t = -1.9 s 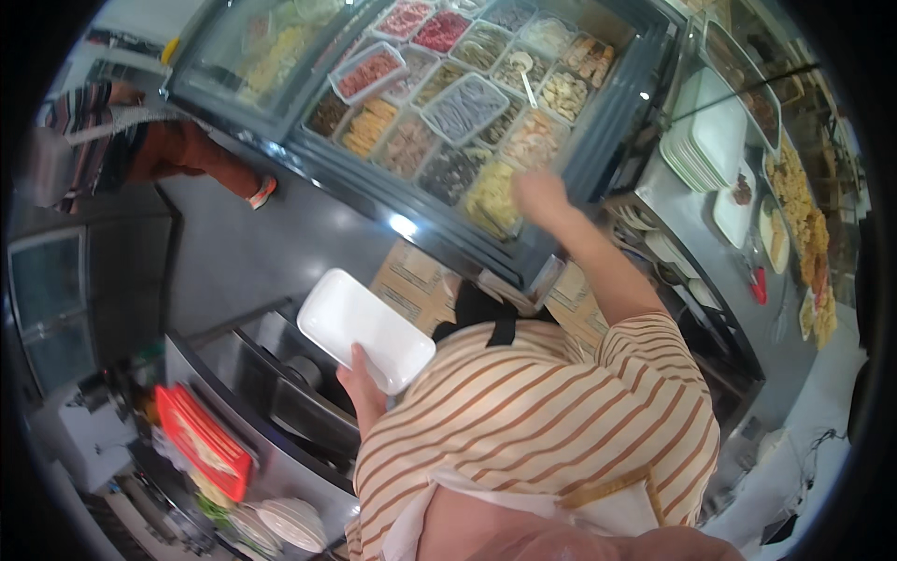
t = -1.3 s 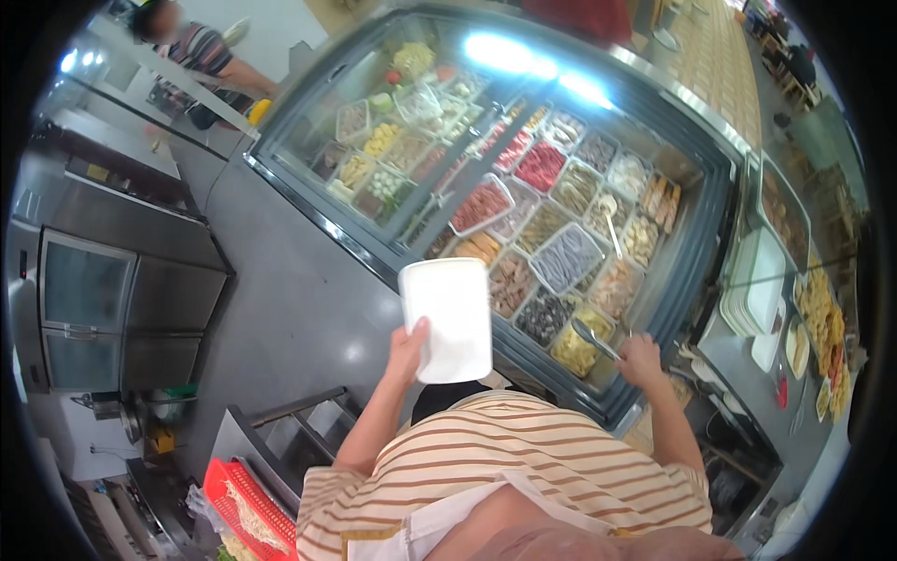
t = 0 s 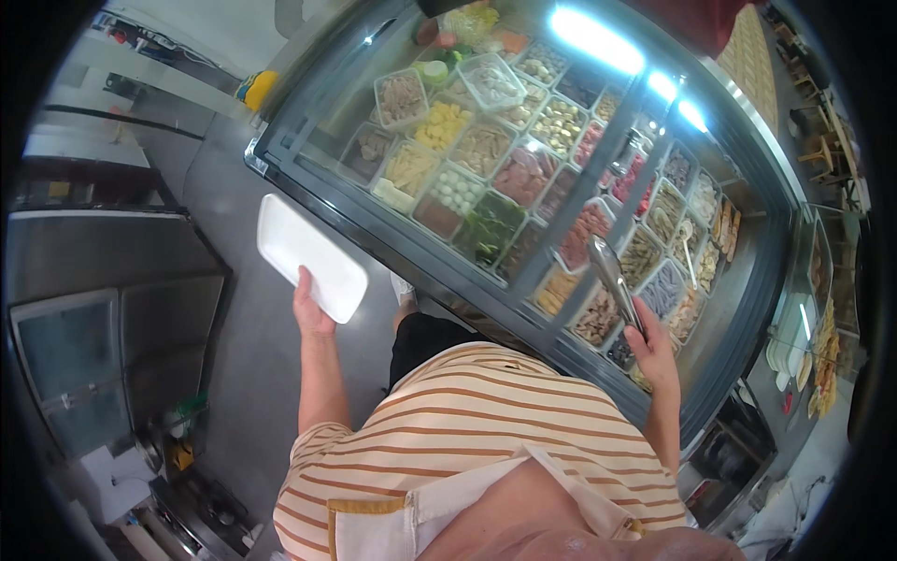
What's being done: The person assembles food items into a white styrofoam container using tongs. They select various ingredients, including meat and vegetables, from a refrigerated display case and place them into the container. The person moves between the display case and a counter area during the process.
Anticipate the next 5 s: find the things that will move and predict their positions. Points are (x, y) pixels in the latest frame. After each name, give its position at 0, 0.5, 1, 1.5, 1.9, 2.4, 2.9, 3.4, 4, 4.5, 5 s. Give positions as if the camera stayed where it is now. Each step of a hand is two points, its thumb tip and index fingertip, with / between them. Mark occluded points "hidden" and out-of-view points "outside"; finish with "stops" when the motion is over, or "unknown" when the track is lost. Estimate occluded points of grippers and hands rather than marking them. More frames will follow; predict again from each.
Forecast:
white rectangular tray: (311, 258) (278, 216) (280, 200) (295, 182) (313, 192) (312, 197) (312, 189) (301, 159) (317, 158) (360, 164) (370, 173)
metal tongs: (617, 286) (360, 36) (347, 41) (428, 55) (470, 109) (414, 116) (425, 119) (438, 110) (459, 120) (421, 108) (410, 109)
sliding glass lid with handle: (442, 140) (424, 104) (443, 113) (559, 159) (637, 214) (655, 214) stops
sliding glass lid: (474, 154) (474, 154) (474, 154) (511, 159) (582, 189) (590, 175) stops
left hand: (304, 268)/(319, 256) (262, 217)/(275, 212) (264, 200)/(275, 198) (277, 186)/(287, 183) (294, 195)/(301, 193) (297, 196)/(306, 192) (293, 192)/(301, 187) (285, 166)/(291, 162) (301, 158)/(311, 157) (347, 158)/(357, 158) (356, 168)/(366, 166)
right hand: (623, 327)/(632, 295) (377, 54)/(384, 43) (368, 45)/(375, 37) (447, 70)/(452, 58) (479, 124)/(480, 116) (432, 128)/(433, 126) (445, 131)/(449, 127) (426, 125)/(442, 136) (428, 137)/(443, 145) (421, 123)/(447, 108) (418, 115)/(425, 114)

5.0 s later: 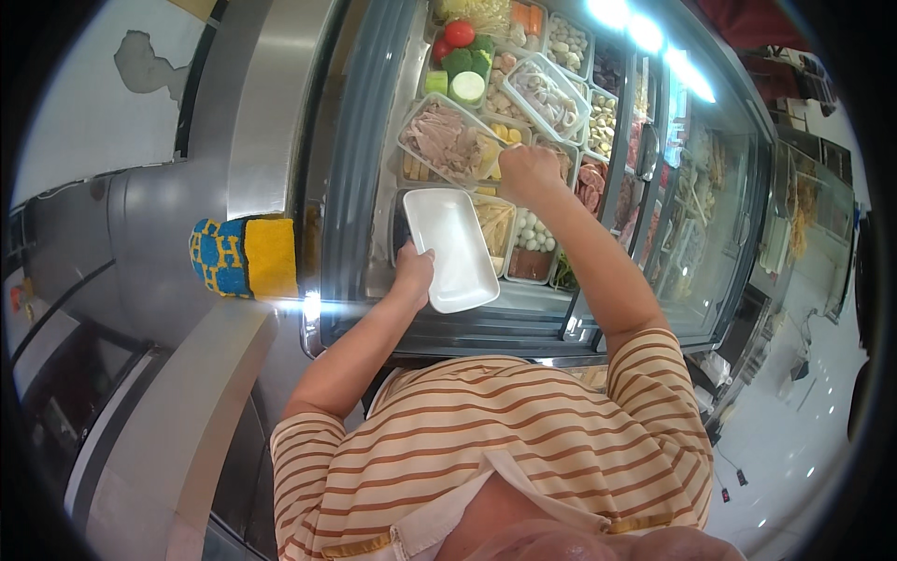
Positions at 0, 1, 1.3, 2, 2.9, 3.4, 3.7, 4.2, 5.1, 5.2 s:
white rectangular tray: (451, 250) (445, 241) (449, 224) (425, 204) (420, 228) (452, 193) (440, 200) (440, 202) (426, 210) (427, 208)
metal tongs: (491, 161) (484, 163) (505, 155) (524, 156) (491, 158) (491, 174) (501, 167) (478, 173) (485, 149) (489, 150)
portion of pale meat slices: hidden (450, 148) (454, 146) (424, 166) (419, 192) (450, 160) (438, 166) (441, 173) (425, 180) (425, 176)
left hand: (432, 251)/(434, 238) (426, 243)/(430, 229) (432, 230)/(436, 209) (412, 216)/(410, 199) (407, 238)/(404, 222) (435, 202)/(436, 185) (426, 208)/(426, 190) (425, 211)/(426, 192) (413, 219)/(412, 202) (414, 216)/(413, 199)
right hand: (516, 176)/(516, 168) (508, 176)/(506, 169) (535, 172)/(532, 161) (564, 182)/(562, 170) (515, 171)/(513, 167) (530, 199)/(528, 185) (532, 193)/(535, 170) (518, 190)/(517, 176) (512, 160)/(511, 150) (522, 167)/(519, 156)

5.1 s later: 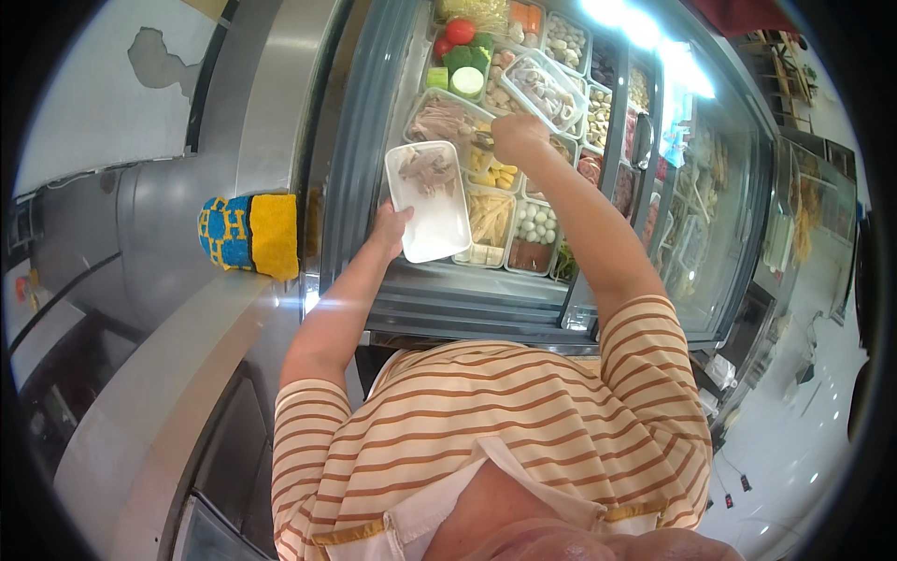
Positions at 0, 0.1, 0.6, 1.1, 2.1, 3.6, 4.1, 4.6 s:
white rectangular tray: (428, 201) (428, 198) (442, 196) (423, 218) (444, 197) (429, 218) (454, 228) (478, 227)
metal tongs: (482, 139) (486, 139) (494, 182) (471, 141) (504, 196) (565, 230) (597, 242) (593, 257)
portion of pale meat slices: (426, 171) (426, 167) (443, 163) (425, 185) (450, 168) (434, 177) (465, 191) (492, 193)
left hand: (415, 209)/(414, 193) (416, 206)/(415, 189) (427, 205)/(427, 188) (410, 227)/(410, 211) (430, 205)/(432, 190) (408, 233)/(408, 201) (436, 238)/(438, 206) (461, 229)/(466, 207)
right hand: (508, 149)/(508, 140) (517, 154)/(515, 145) (532, 197)/(531, 181) (496, 155)/(492, 145) (524, 221)/(540, 201) (565, 256)/(578, 249) (597, 264)/(609, 256) (595, 283)/(600, 277)

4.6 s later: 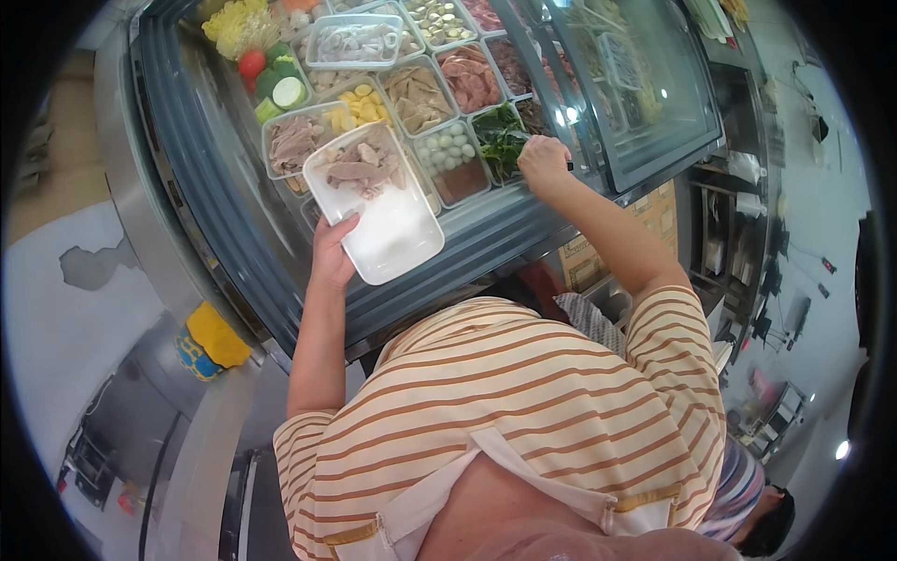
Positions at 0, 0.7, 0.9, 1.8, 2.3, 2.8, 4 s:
white rectangular tray: (373, 202) (394, 179) (398, 175) (435, 146) (403, 160) (375, 169) (425, 157)
metal tongs: (520, 140) (505, 156) (504, 159) (478, 186) (457, 197) (487, 177) (450, 200)
portion of pale meat slices: (362, 165) (390, 149) (395, 145) (432, 117) (396, 130) (367, 140) (423, 122)
portion of leafy greens: hidden (489, 151) (487, 152) (435, 169) (408, 178) (380, 187) (426, 175)
left hand: (356, 217)/(352, 193) (380, 184)/(383, 167) (385, 175)/(391, 162) (409, 127)/(432, 124) (372, 143)/(400, 140) (344, 157)/(368, 152) (395, 136)/(423, 134)
right hand: (540, 163)/(541, 154) (520, 174)/(520, 172) (519, 178)/(519, 175) (509, 216)/(514, 207) (480, 231)/(495, 213) (494, 200)/(503, 190) (464, 231)/(484, 216)

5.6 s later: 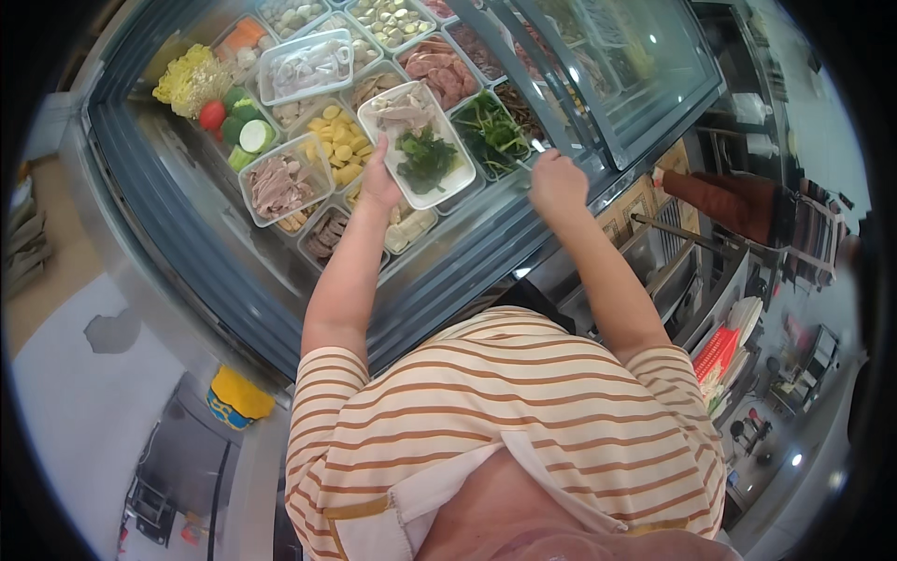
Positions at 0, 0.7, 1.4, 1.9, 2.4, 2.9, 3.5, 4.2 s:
white rectangular tray: (415, 144) (417, 146) (421, 143) (421, 142) (416, 144) (411, 146) (410, 147) (387, 166)
metal tongs: (530, 153) (467, 185) (473, 181) (476, 182) (468, 177) (489, 182) (498, 180) (510, 145)
portion of pale meat slices: (401, 112) (403, 113) (407, 107) (406, 107) (401, 110) (395, 113) (396, 112) (370, 135)
portion of leafy greens: (425, 160) (426, 162) (431, 159) (431, 155) (426, 155) (421, 154) (422, 153) (396, 172)
right hand: (546, 175)/(555, 160) (496, 210)/(500, 188) (501, 204)/(506, 185) (513, 207)/(518, 182) (505, 199)/(505, 181) (529, 203)/(529, 177) (534, 204)/(537, 183) (532, 165)/(539, 156)

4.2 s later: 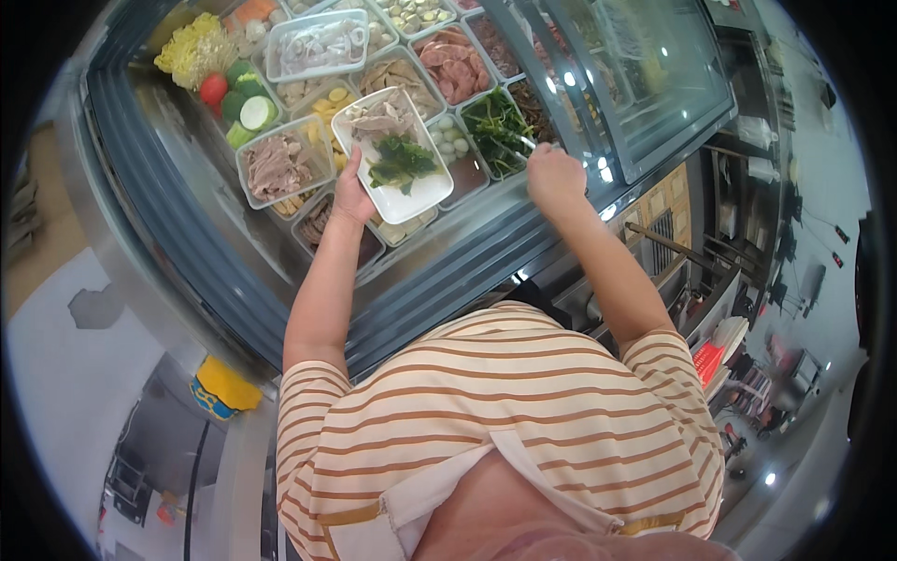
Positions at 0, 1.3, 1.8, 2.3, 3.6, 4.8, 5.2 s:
white rectangular tray: (392, 154) (391, 163) (388, 166) (400, 160) (703, 170) (746, 174) (749, 159)
metal tongs: (520, 146) (475, 149) (475, 149) (484, 193) (717, 205) (749, 207) (753, 185)
portion of pale meat slices: (378, 121) (378, 130) (375, 134) (384, 122) (712, 135) (752, 170) (755, 157)
portion of leafy greens: (401, 161) (400, 169) (397, 173) (410, 168) (701, 180) (745, 177) (749, 160)
left hand: (355, 144)/(381, 137) (356, 152)/(381, 144) (353, 158)/(379, 149) (358, 151)/(388, 140) (701, 135)/(695, 142) (720, 144)/(712, 150) (717, 124)/(710, 129)
right hand: (540, 169)/(547, 160) (497, 165)/(499, 158) (504, 164)/(504, 157) (521, 232)/(533, 198) (707, 219)/(705, 212) (744, 193)/(743, 195) (747, 173)/(747, 175)

